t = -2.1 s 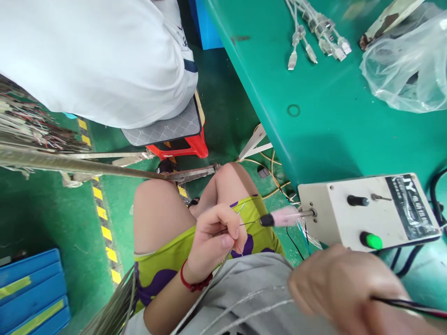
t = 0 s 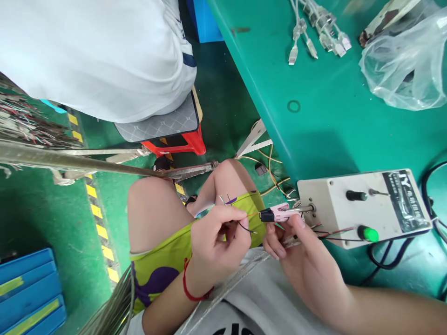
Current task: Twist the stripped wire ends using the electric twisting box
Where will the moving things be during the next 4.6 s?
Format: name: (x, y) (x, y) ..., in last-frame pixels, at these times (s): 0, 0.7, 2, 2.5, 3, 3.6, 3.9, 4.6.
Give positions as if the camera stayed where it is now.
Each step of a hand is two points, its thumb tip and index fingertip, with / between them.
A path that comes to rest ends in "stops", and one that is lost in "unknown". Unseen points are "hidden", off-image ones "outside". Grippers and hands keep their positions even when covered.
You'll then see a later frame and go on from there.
bunch of grey cables with stripped wire ends: (293, 242) (292, 238) hidden hidden (321, 283) (313, 255) (296, 241) (298, 241)
grey cable with stripped wire ends: (230, 224) (239, 221) (242, 221) (240, 221) (231, 239) (249, 250) (241, 235) (240, 219)
left hand: (242, 217)/(246, 219) (247, 217)/(251, 219) (248, 217)/(255, 221) (250, 219)/(253, 223) (239, 233)/(242, 233) (260, 247)/(271, 244) (247, 237)/(252, 232) (249, 217)/(251, 218)
right hand: (293, 212)/(276, 229) (294, 206)/(270, 207) unknown

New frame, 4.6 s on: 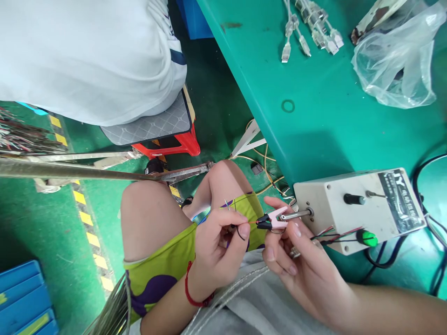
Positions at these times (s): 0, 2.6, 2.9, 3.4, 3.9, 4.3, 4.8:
bunch of grey cables with stripped wire ends: (296, 251) (313, 274) (320, 285) (317, 285) (319, 288) (318, 282) (315, 279)
grey cable with stripped wire ends: (236, 228) (250, 257) (251, 271) (252, 283) (260, 300) (263, 296) (258, 287)
left hand: (245, 225)/(247, 226) (247, 265)/(245, 256) (254, 268)/(259, 262) (261, 276)/(268, 274) unknown
right hand: (288, 214)/(264, 204) (261, 291)/(253, 251) (270, 280)/(263, 269) (271, 278)/(266, 273) (273, 279)/(270, 279) (267, 275)/(267, 274) (263, 274)/(262, 275)

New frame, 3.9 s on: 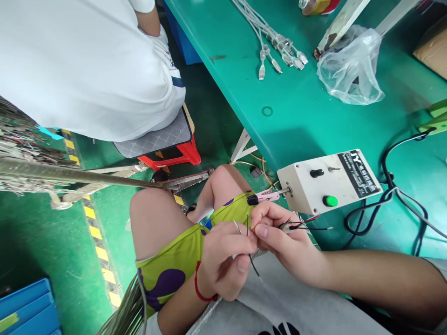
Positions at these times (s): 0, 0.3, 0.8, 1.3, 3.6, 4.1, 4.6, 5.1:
bunch of grey cables with stripped wire ends: (286, 228) (287, 226) (285, 224) (289, 232) hidden hidden (310, 238) (300, 230)
grey cable with stripped wire ends: (247, 242) (251, 242) (247, 238) (140, 232) hidden hidden hidden hidden
grey cable with stripped wire ends: hidden hidden hidden hidden hidden hidden (270, 227) (259, 222)

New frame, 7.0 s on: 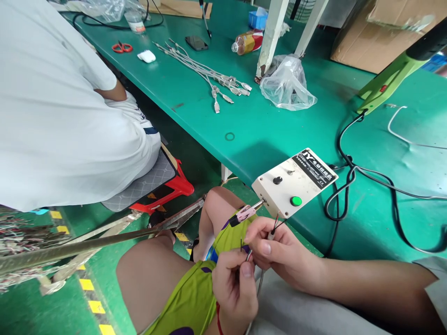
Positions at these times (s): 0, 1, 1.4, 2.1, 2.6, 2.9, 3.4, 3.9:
bunch of grey cables with stripped wire ends: (270, 238) (271, 242) (270, 244) (270, 239) (271, 243) (271, 245) (271, 245) (272, 249)
left hand: (242, 261)/(247, 262) (249, 262)/(256, 271) (239, 259)/(248, 264) (234, 259)/(243, 274) (232, 262)/(242, 273) (235, 261)/(245, 272) (232, 265)/(242, 277) (243, 266)/(249, 266)
right hand: (258, 246)/(249, 244) (254, 242)/(261, 261) (256, 248)/(245, 262) (246, 249)/(245, 250) (241, 257)/(240, 258) (244, 267)/(239, 256) (242, 263)/(241, 258) (247, 272)/(244, 264)

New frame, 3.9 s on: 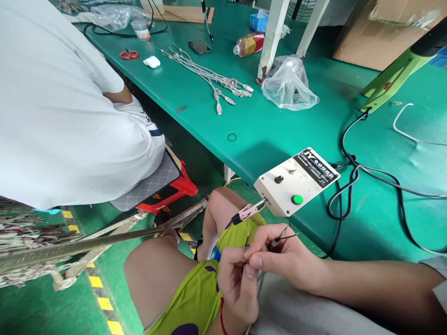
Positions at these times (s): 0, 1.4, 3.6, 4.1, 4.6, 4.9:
bunch of grey cables with stripped wire ends: (274, 246) (273, 242) (268, 236) (269, 239) stops
left hand: (246, 262)/(252, 263) (236, 262)/(243, 274) unknown
right hand: (249, 267)/(246, 260) (253, 263)/(252, 250) (249, 249)/(240, 242) unknown

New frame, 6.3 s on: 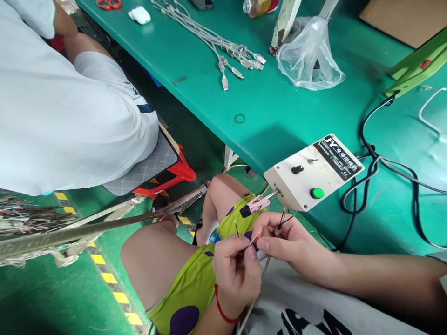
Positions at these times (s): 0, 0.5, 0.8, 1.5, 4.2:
bunch of grey cables with stripped wire ends: (277, 232) (283, 233) (284, 235) (268, 224) (296, 263)
grey cable with stripped wire ends: (249, 244) (251, 249) (249, 245) (225, 230) (229, 244)
left hand: (247, 247)/(246, 242) (250, 246)/(254, 244) (246, 247)/(245, 244) (225, 227)/(224, 232) (231, 242)/(231, 243)
right hand: (254, 243)/(257, 243) (252, 246)/(257, 241) (251, 249)/(254, 246) (259, 198)/(249, 211) (309, 273)/(318, 277)

